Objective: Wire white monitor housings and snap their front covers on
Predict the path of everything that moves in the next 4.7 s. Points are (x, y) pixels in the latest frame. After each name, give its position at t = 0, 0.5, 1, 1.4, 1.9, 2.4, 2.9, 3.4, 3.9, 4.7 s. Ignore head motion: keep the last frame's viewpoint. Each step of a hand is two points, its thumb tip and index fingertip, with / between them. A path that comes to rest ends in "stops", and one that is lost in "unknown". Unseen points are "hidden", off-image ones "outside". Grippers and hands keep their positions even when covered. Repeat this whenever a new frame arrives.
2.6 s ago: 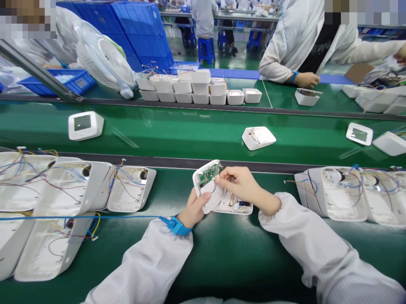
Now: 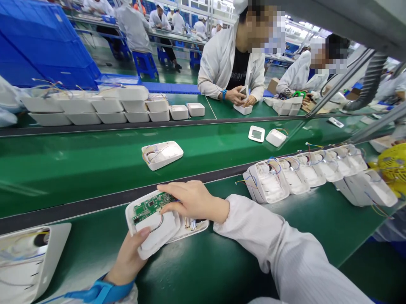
white front cover with display and circuit board: (152, 221) (155, 218) (163, 211) (163, 215) (163, 216) (164, 215) (164, 215) (163, 214) (148, 230) (143, 241)
white wired monitor housing: (162, 155) (162, 155) (162, 155) (132, 160) (93, 181) outside outside outside stops
right hand: (156, 215)/(156, 189) (161, 213)/(162, 192) (162, 207)/(179, 198) (163, 206)/(173, 200) (164, 206)/(168, 201) (164, 206)/(170, 200) (164, 206)/(171, 200) (164, 204)/(168, 198) (161, 232)/(149, 243) (181, 211)/(177, 218)

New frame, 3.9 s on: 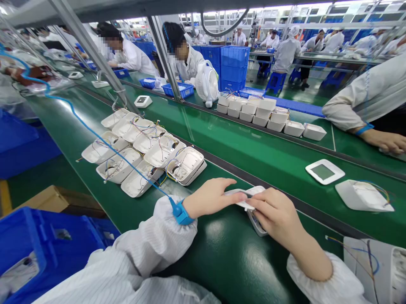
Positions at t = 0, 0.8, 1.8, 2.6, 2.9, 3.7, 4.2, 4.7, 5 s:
white front cover with display and circuit board: (246, 197) (235, 200) (238, 192) (243, 194) (245, 196) (242, 193) (245, 197) (253, 210) (256, 220)
left hand: (245, 197)/(240, 187) (234, 216)/(239, 184) (240, 216)/(244, 180) (243, 217)/(251, 184) (244, 219)/(253, 186) (243, 216)/(249, 184) (246, 222)/(249, 184) (250, 229)/(262, 196) (249, 243)/(264, 208)
right hand: (255, 205)/(246, 205) (260, 205)/(252, 207) (246, 200)/(246, 203) (247, 200)/(247, 203) (246, 201)/(247, 203) (252, 215)/(248, 217) (254, 208)/(249, 211) (257, 207)/(250, 206) (262, 189)/(258, 186)

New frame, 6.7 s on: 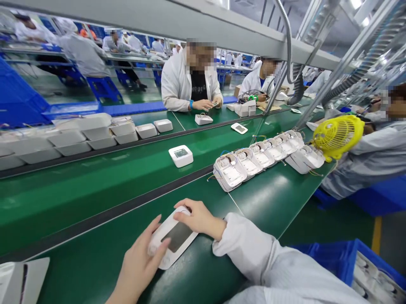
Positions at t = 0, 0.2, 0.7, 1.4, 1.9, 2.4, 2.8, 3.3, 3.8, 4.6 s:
white front cover with display and circuit board: (174, 236) (176, 234) (179, 228) (187, 233) (175, 224) (163, 214) (158, 215) (132, 223) (103, 228) outside
white wired monitor housing: (173, 238) (173, 233) (176, 221) (180, 223) (172, 220) (163, 203) (158, 225) (133, 234) (125, 222) outside
left hand: (168, 239)/(163, 219) (164, 227)/(164, 223) (166, 225)/(168, 222) (173, 230)/(173, 224) (156, 223)/(157, 224) (146, 226)/(146, 216) (170, 228)/(145, 212) (173, 228)/(150, 216) (176, 227)/(154, 209) outside
right hand: (172, 217)/(173, 208) (173, 215)/(174, 206) (173, 213)/(175, 203) (175, 214)/(179, 210) (173, 213)/(181, 212) (171, 222)/(171, 203) (171, 234)/(164, 213) (174, 228)/(164, 216) (187, 194)/(188, 189) (167, 189)/(168, 188)

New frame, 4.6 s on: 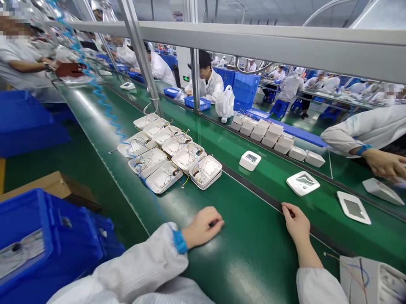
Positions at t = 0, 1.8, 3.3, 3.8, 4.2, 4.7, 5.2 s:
white wired monitor housing: (164, 177) (267, 221) (264, 213) stops
white front cover with display and circuit board: (353, 207) (320, 188) (247, 197) (250, 199) (253, 205) stops
left hand: (220, 221)/(219, 226) (261, 224)/(265, 220) (244, 194)/(257, 194) (251, 202)/(261, 198) (258, 209)/(263, 202) (258, 214)/(265, 208) (256, 214)/(263, 206)
right hand: (284, 207)/(281, 206) (301, 186)/(303, 187) (263, 239)/(263, 240) (262, 205)/(255, 206) (263, 203)/(266, 205) (267, 201)/(267, 201) (264, 202)/(268, 199)

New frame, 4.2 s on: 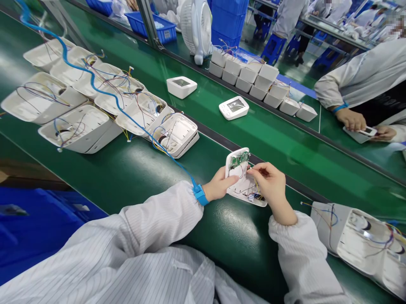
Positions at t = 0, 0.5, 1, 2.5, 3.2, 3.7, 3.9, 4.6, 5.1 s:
white front cover with display and circuit board: (237, 169) (239, 171) (238, 171) (242, 174) (242, 177) (241, 179) (241, 179) (242, 175) (250, 172)
left hand: (243, 177)/(248, 168) (243, 183)/(251, 175) (241, 183)/(249, 172) (244, 186)/(242, 186) (241, 189)/(246, 185) (241, 190)/(247, 180) (241, 190)/(247, 180) (245, 184)/(249, 175) (253, 197)/(249, 164)
right hand: (249, 169)/(252, 170) (254, 165)/(253, 165) (250, 167)/(255, 163) (248, 173)/(250, 177) (246, 175)/(253, 159) (247, 174)/(252, 159) (246, 175)/(252, 159) (246, 177)/(247, 164) (244, 181)/(241, 185)

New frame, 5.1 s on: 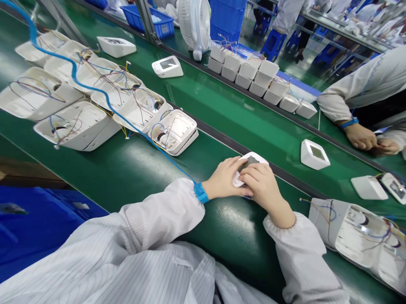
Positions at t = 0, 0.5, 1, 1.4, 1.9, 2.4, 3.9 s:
white front cover with display and circuit board: (250, 169) (240, 164) (241, 166) (238, 164) (238, 164) (242, 167) (244, 168)
left hand: (253, 194)/(249, 161) (242, 188)/(242, 153) (241, 190)/(244, 154) (236, 190)/(241, 155) (236, 187)/(242, 155) (239, 190)/(250, 160) (245, 191)/(251, 158)
right hand: (244, 178)/(241, 182) (248, 170)/(250, 170) (244, 180)/(242, 178) (242, 175)/(243, 176) (241, 173)/(241, 175) (244, 173)/(241, 176) (254, 181)/(244, 184)

